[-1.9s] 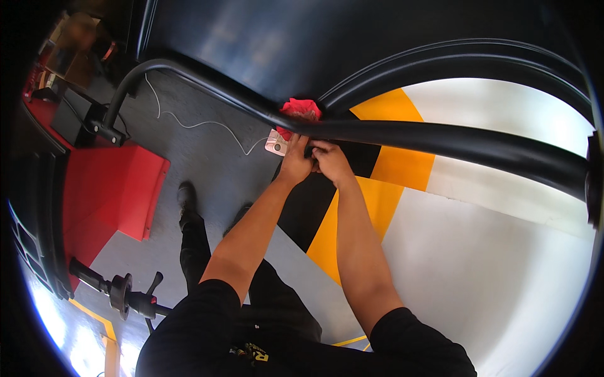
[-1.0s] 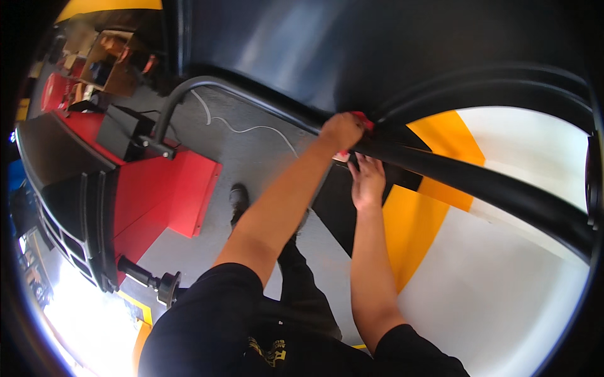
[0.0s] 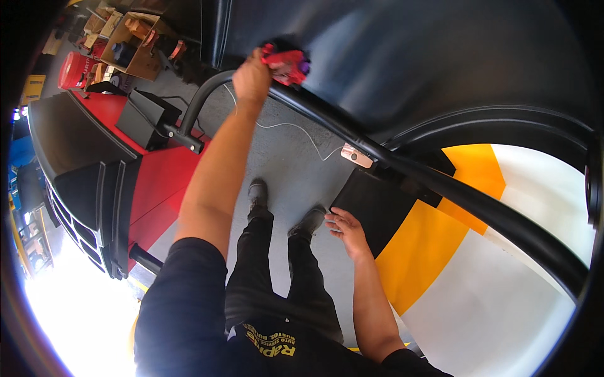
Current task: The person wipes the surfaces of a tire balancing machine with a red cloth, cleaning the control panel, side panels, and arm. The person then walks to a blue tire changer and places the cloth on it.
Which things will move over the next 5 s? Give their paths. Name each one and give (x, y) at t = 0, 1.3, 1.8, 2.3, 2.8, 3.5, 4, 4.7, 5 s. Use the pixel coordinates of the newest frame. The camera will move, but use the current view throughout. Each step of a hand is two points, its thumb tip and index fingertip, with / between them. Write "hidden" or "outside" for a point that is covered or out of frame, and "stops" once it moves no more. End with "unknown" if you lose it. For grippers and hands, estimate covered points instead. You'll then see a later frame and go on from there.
red cloth: (286, 64) (378, 119) (242, 36) (412, 126) (239, 26) (284, 23) (418, 95) hidden hidden
left hand: (264, 62)/(259, 56) (264, 161)/(270, 144) (256, 215)/(262, 200) (259, 189)/(268, 173) (239, 169)/(246, 151) (233, 188)/(243, 170) (249, 190)/(260, 172) (261, 186)/(274, 164) (235, 173)/(247, 153)
right hand: (337, 218)/(332, 210) (386, 117)/(381, 112) (228, 40)/(232, 32) (414, 122)/(416, 121) (248, 19)/(245, 20) (278, 17)/(279, 13) (438, 97)/(425, 86) unknown

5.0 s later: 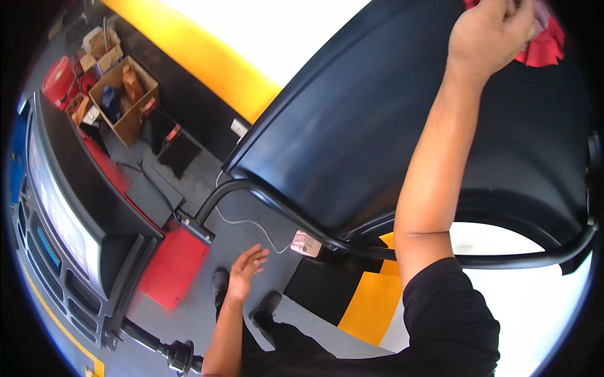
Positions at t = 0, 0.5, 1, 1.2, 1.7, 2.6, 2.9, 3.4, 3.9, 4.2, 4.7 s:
red cloth: (536, 33) (249, 163) hidden (332, 92) (325, 111) (270, 184) (273, 181) (547, 138) (323, 170) (336, 184) hidden
left hand: (256, 261)/(259, 247) (244, 266)/(246, 253) (261, 256)/(265, 244) (269, 257)/(272, 244) (296, 205)/(298, 191) (272, 209)/(272, 201) (276, 186)/(272, 187) (554, 97)/(535, 100) (326, 168)/(325, 170) (340, 181)/(341, 179) (552, 153)/(541, 149)

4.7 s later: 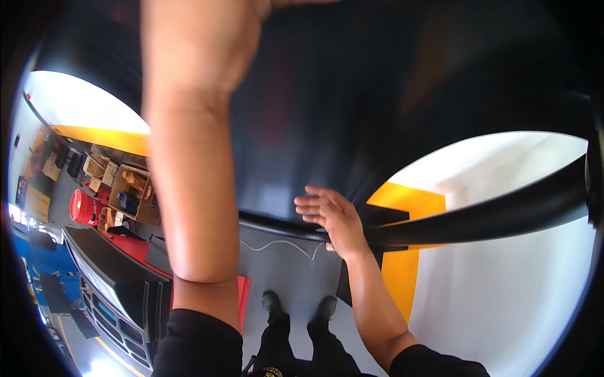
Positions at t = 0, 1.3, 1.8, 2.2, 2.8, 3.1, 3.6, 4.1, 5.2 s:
red cloth: hidden hidden (306, 212) (327, 217) (472, 30) outside outside hidden (422, 186)
right hand: (322, 195)/(307, 190) (446, 126)/(407, 98) (330, 205)/(328, 200) (331, 220)/(330, 219) (497, 49)/(498, 54) (533, 14)/(519, 6) (114, 25)/outside unknown

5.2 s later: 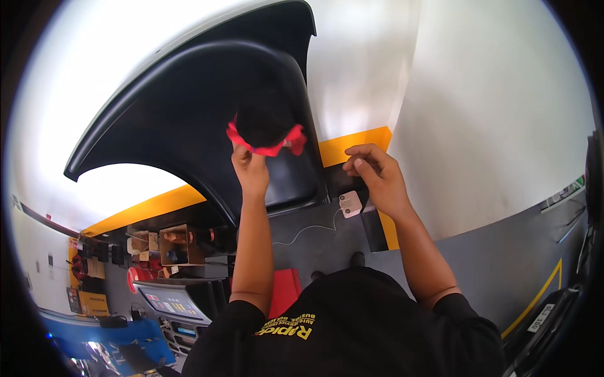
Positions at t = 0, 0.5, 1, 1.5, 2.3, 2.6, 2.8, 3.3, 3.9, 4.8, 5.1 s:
red cloth: (265, 130) (317, 92) (326, 133) (336, 182) (325, 201) (322, 191) (326, 174) (297, 40) (197, 60) (183, 66) (150, 85)
left hand: (262, 131)/(265, 126) (309, 50)/(302, 60) (332, 139)/(324, 134) (338, 186)/(332, 179) (335, 205)/(321, 198) (345, 196)/(339, 191) (337, 181)/(321, 170) (278, 36)/(264, 45) (146, 72)/(168, 57) (179, 68)/(196, 66) (138, 89)/(165, 83)
right hand: (358, 161)/(348, 153) (325, 102)/(326, 91) (314, 146)/(325, 126) (335, 199)/(345, 186) (345, 236)/(346, 234) (341, 199)/(338, 195) (343, 166)/(338, 161) (328, 133)/(319, 128) (274, 158)/(268, 152) (186, 55)/(174, 63) (154, 78)/(148, 81)

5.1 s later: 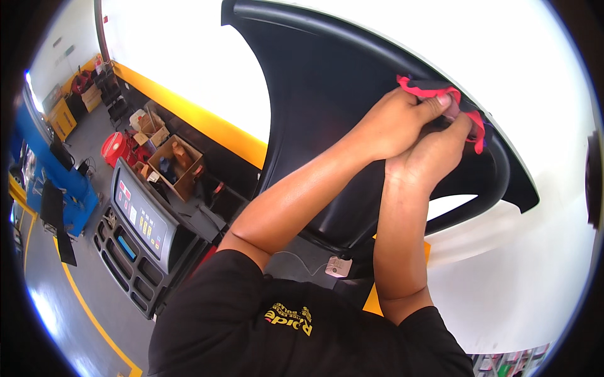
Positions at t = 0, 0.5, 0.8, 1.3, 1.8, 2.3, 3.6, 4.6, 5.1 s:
red cloth: (445, 104) (390, 64) (307, 28) (259, 15) (419, 86) (541, 235) hidden outside outside
black wheel guard hood with tubular arm: (344, 108) (344, 108) (344, 108) (344, 108) (344, 108) (344, 108) (345, 311) (202, 348) (218, 348)
left hand: (449, 99)/(446, 116) (378, 47)/(385, 75) (286, 18)/(304, 26) (252, 6)/(276, 15) (422, 82)/(412, 80) (480, 181)/(475, 180) unknown
right hand: (459, 111)/(444, 98) (398, 65)/(384, 59) (315, 25)/(303, 21) (281, 12)/(274, 17) (443, 105)/(434, 93) (549, 253)/(555, 241) unknown

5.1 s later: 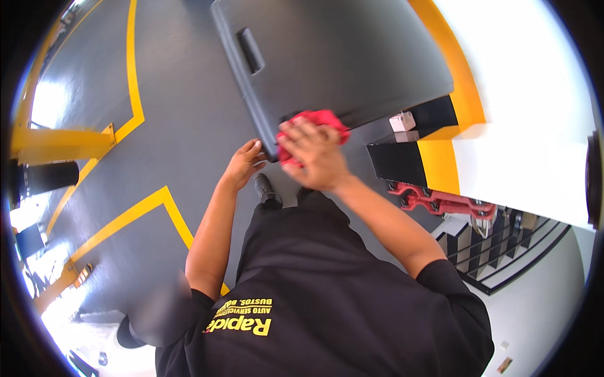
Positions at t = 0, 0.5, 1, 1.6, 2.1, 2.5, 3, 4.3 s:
red cloth: (312, 134) (296, 135) (427, 85) (418, 81) (420, 79) (430, 71) (260, 131) (425, 70)
left hand: (258, 141)/(265, 140) (230, 143)/(228, 134) (359, 87)/(365, 76) (352, 90)/(355, 78) (308, 106)/(309, 93) (262, 149)/(259, 136) (282, 129)/(277, 117) (426, 77)/(425, 69)
right hand: (286, 163)/(285, 136) (291, 148)/(281, 135) (422, 83)/(425, 70) (410, 75)/(418, 62) (408, 67)/(415, 56) (424, 68)/(429, 59) (259, 164)/(247, 147) (419, 60)/(421, 59)

